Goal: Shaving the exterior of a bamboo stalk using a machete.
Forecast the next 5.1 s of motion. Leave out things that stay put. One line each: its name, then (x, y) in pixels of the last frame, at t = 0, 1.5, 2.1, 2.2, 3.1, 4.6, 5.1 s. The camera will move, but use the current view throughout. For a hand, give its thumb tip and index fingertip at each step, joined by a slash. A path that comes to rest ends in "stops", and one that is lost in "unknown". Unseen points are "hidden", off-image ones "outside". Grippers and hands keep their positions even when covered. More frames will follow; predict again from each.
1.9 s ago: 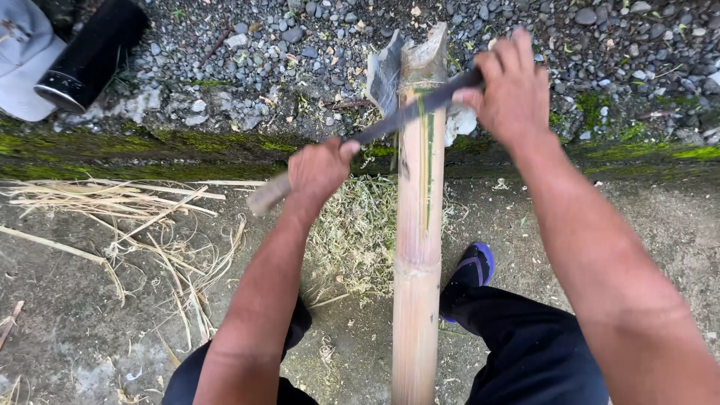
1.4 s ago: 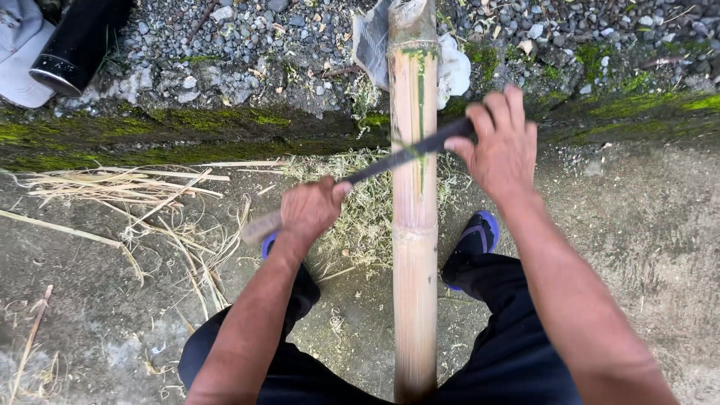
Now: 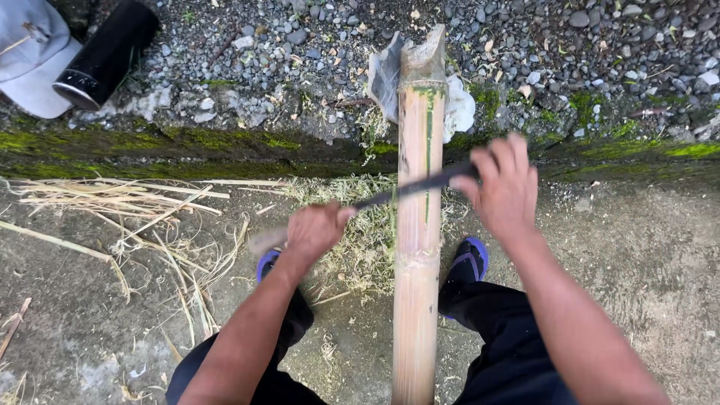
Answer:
machete with wooden handle: (380, 198) (384, 141) (385, 226) (384, 173) (381, 228) (381, 213) (380, 208)
left hand: (352, 206)/(335, 219) (360, 150)/(337, 165) (356, 230)/(333, 244) (357, 187)/(334, 200) (353, 238)/(337, 251) (362, 223)/(342, 237) (368, 217)/(342, 228)
right hand: (449, 187)/(475, 158) (458, 128)/(482, 99) (458, 221)/(484, 194) (457, 160)/(482, 132) (448, 219)/(469, 194) (450, 199)/(472, 174) (453, 196)/(475, 170)

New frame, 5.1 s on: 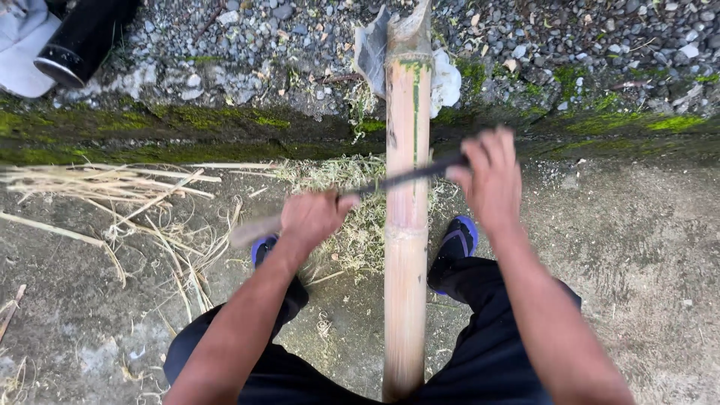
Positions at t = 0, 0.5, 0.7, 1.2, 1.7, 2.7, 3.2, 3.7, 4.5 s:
machete with wooden handle: (371, 188) (375, 138) (374, 185) (378, 119) (371, 224) (379, 149) (370, 215) (381, 117) (382, 220)
left hand: (359, 197)/(333, 211) (359, 155)/(335, 168) (356, 199)/(333, 212) (356, 141)/(335, 155) (351, 236)/(332, 238) (353, 165)/(335, 179) (350, 228)/(330, 235) (364, 134)/(340, 154) (355, 231)/(343, 242)
right hand: (445, 173)/(465, 148) (444, 121)/(458, 89) (441, 174)/(458, 146) (442, 90)/(460, 67) (436, 216)/(456, 193) (443, 129)/(459, 105) (443, 203)/(462, 184) (452, 88)/(465, 64) (437, 210)/(445, 189)

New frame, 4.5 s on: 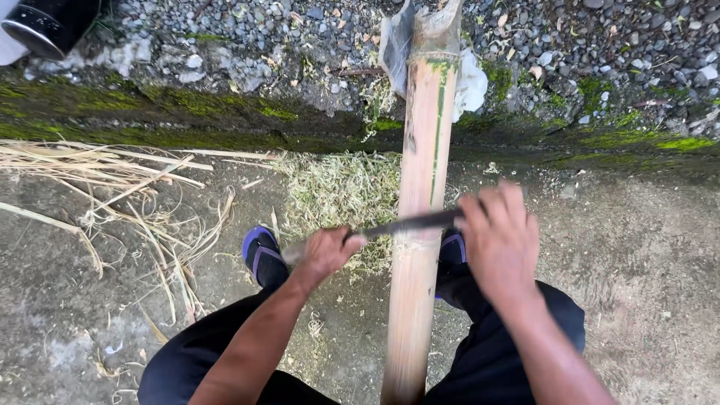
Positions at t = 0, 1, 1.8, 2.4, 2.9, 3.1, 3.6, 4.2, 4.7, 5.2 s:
machete with wooden handle: (391, 227) (402, 259) (401, 263) (396, 226) (394, 244) (393, 233) (401, 235) (390, 256) (404, 249) (395, 249)
left hand: (361, 236)/(346, 246) (381, 255)/(360, 261) (390, 275)/(364, 275) (393, 243)/(355, 254) (377, 243)/(350, 233) (376, 246)/(348, 239) (377, 246)/(358, 245) (385, 264)/(355, 268) (401, 269)/(389, 270) (390, 268)/(375, 271)
right hand: (455, 223)/(465, 201) (627, 287)/(679, 276) (467, 270)/(488, 228) (465, 235)/(482, 212) (460, 266)/(481, 247) (461, 250)/(484, 227) (455, 241)/(475, 213) (458, 260)/(474, 232) (445, 259)/(455, 236) (459, 265)/(464, 251)

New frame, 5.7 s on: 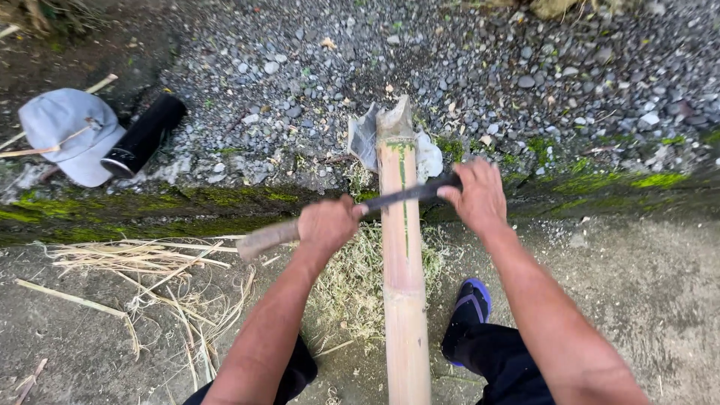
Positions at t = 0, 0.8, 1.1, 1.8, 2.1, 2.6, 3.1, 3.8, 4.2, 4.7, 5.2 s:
machete with wooden handle: (374, 204) (368, 165) (366, 214) (358, 178) (357, 157) (357, 250) (354, 202) (349, 158) (351, 156) (351, 173) (352, 184)
left hand: (365, 206)/(344, 216) (361, 168)/(344, 178) (357, 220)/(339, 230) (350, 180)/(329, 194) (349, 161)/(330, 170) (349, 256)/(329, 269) (345, 204)/(325, 219) (341, 167)/(320, 182) (336, 163)/(323, 176) (343, 179)/(324, 193) (345, 189)/(330, 201)
right hand: (439, 194)/(456, 165) (428, 154)/(441, 126) (427, 204)/(442, 174) (420, 165)/(436, 140) (416, 143)/(431, 114) (419, 237)/(437, 209) (413, 185)/(429, 162) (408, 143)/(421, 115) (411, 136)/(418, 115) (417, 155)/(420, 129) (413, 160)/(418, 134)

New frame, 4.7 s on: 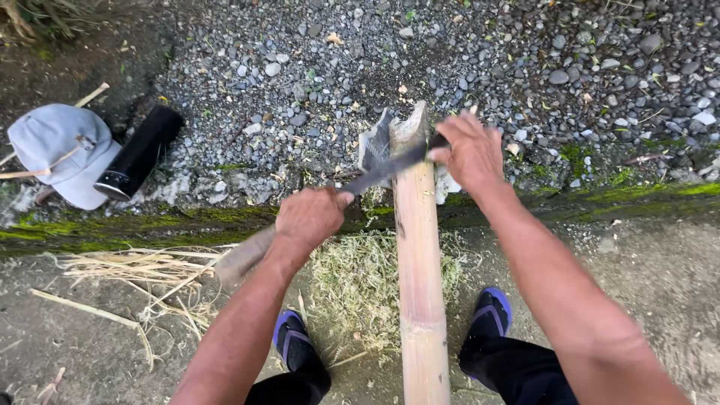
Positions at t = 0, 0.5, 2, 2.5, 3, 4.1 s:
machete with wooden handle: (358, 186) (359, 199) (356, 222) (371, 313) (370, 337) (358, 336)
left hand: (349, 197)/(327, 210) (351, 209)/(333, 221) (348, 233)/(326, 255) (365, 331)/(341, 342) (362, 355)/(346, 350) (305, 341)/(296, 342)
right hand: (434, 162)/(438, 131) (429, 168)/(436, 136) (430, 192)/(435, 161) (449, 288)/(461, 256) (448, 351)/(459, 295) (454, 318)/(470, 296)

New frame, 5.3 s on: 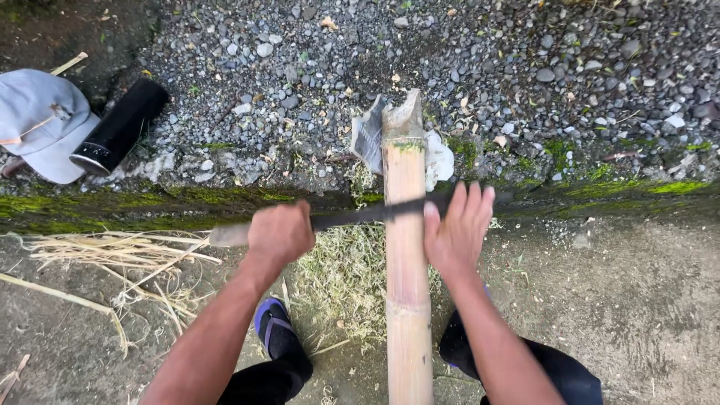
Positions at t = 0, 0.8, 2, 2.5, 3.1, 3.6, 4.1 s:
machete with wooden handle: (360, 216) (345, 178) (354, 209) (353, 194) (363, 218) (373, 241) (370, 232)
left hand: (301, 221)/(297, 223) (292, 186)/(286, 190) (301, 225)/(302, 230) (304, 217)/(309, 218) (324, 254)/(324, 243) (339, 285)/(338, 273) (311, 268)/(313, 269)
right hand: (430, 204)/(464, 183) (424, 162)/(456, 145) (430, 181)/(461, 153) (425, 161)/(455, 129) (407, 175)/(432, 138) (417, 189)/(441, 144) (445, 382)/(456, 357)

